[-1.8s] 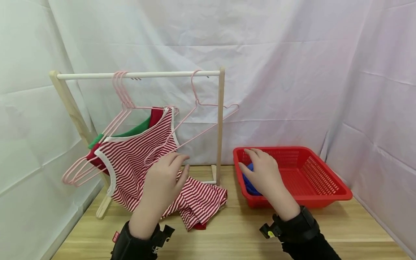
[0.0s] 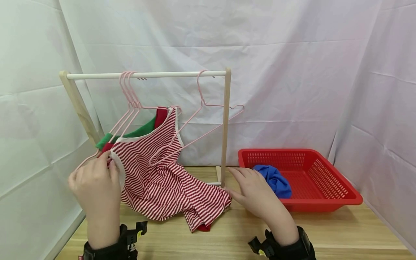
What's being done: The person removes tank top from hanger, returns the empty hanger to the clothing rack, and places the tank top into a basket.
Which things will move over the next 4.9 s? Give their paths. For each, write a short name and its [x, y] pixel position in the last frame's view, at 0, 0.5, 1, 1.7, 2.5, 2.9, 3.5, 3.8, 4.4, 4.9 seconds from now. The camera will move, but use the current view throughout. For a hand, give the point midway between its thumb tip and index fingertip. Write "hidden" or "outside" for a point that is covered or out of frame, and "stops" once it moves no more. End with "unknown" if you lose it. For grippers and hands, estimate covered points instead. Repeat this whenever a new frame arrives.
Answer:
red and white striped tank top: [161, 177] [161, 177] [162, 177] [161, 173] [167, 178] [168, 181] [170, 181] [169, 183] [169, 187] [171, 189]
pink wire hanger: [137, 116] [139, 115] [137, 115] [139, 107] [159, 122] [161, 127] [160, 130] [161, 132] [157, 138] [156, 145]
left hand: [106, 156] [109, 162] [109, 163] [105, 162] [118, 166] [123, 167] [119, 168] [117, 169] [106, 176] [105, 185]

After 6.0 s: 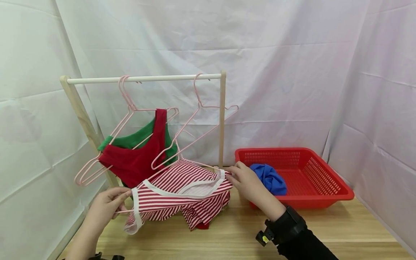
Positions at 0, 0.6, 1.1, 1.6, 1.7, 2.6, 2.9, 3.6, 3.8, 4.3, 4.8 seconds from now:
red and white striped tank top: [181, 195] [186, 199] [189, 198] [188, 197] [189, 197] [190, 195] [191, 197] [192, 198] [196, 198] [195, 200] [195, 203]
pink wire hanger: [180, 166] [191, 170] [199, 175] [208, 174] [210, 172] [223, 169] [229, 167] [239, 162] [237, 162] [231, 166] [225, 171]
left hand: [130, 193] [142, 198] [148, 201] [152, 197] [154, 197] [162, 183] [153, 179] [150, 178] [159, 182] [167, 181] [163, 187]
right hand: [225, 176] [233, 187] [241, 196] [237, 183] [235, 180] [232, 167] [237, 165] [247, 162] [244, 162] [238, 166] [233, 170]

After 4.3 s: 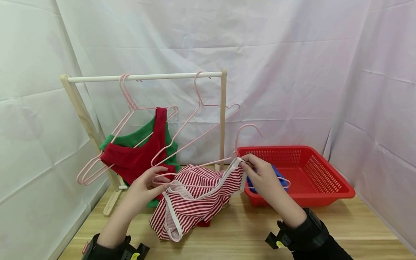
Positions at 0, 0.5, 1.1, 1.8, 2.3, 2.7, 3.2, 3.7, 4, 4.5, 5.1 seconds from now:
pink wire hanger: [232, 165] [225, 170] [209, 157] [192, 151] [180, 151] [174, 150] [171, 150] [177, 152] [179, 153] [183, 154] [157, 138]
left hand: [168, 180] [164, 185] [144, 180] [126, 180] [114, 182] [110, 184] [108, 184] [114, 186] [116, 186] [111, 188] [91, 185]
right hand: [239, 164] [234, 168] [240, 166] [245, 164] [247, 163] [245, 162] [240, 169] [238, 178] [243, 171] [245, 168] [244, 175]

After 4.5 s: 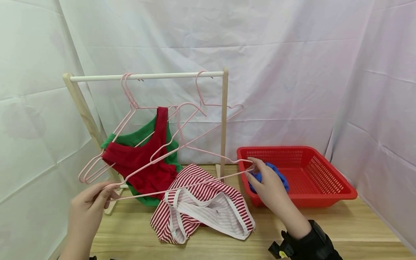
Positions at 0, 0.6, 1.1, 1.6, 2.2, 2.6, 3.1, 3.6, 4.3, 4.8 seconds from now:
pink wire hanger: [185, 153] [158, 137] [133, 122] [117, 118] [146, 118] [162, 113] [171, 109] [179, 109] [183, 113] [187, 111]
left hand: [112, 187] [93, 184] [79, 181] [72, 181] [95, 170] [112, 161] [127, 152] [137, 148] [137, 147] [132, 150]
right hand: [247, 167] [245, 175] [241, 184] [235, 192] [229, 192] [227, 188] [226, 181] [223, 179] [221, 179] [219, 179]

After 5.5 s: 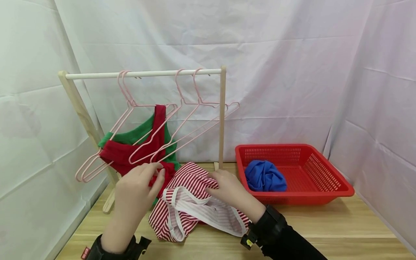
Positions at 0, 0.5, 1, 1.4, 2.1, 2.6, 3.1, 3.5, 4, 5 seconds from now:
red and white striped tank top: [197, 202] [197, 202] [195, 203] [195, 203] [195, 204] [197, 202] [199, 195] [201, 194] [205, 192] [227, 174]
left hand: [159, 170] [177, 180] [183, 182] [184, 183] [186, 186] [183, 184] [180, 183] [181, 185] [189, 188] [204, 173]
right hand: [206, 184] [198, 189] [197, 201] [200, 202] [204, 202] [204, 192] [209, 178] [212, 174] [217, 168] [253, 139]

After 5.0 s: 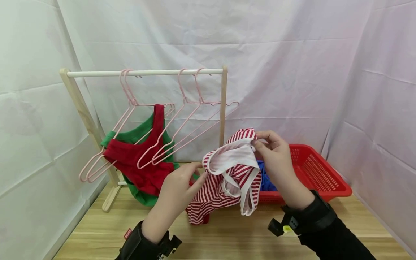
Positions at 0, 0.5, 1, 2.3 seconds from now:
red and white striped tank top: [229, 173] [247, 155] [270, 142] hidden
right hand: [254, 139] [282, 116] [307, 99] unknown

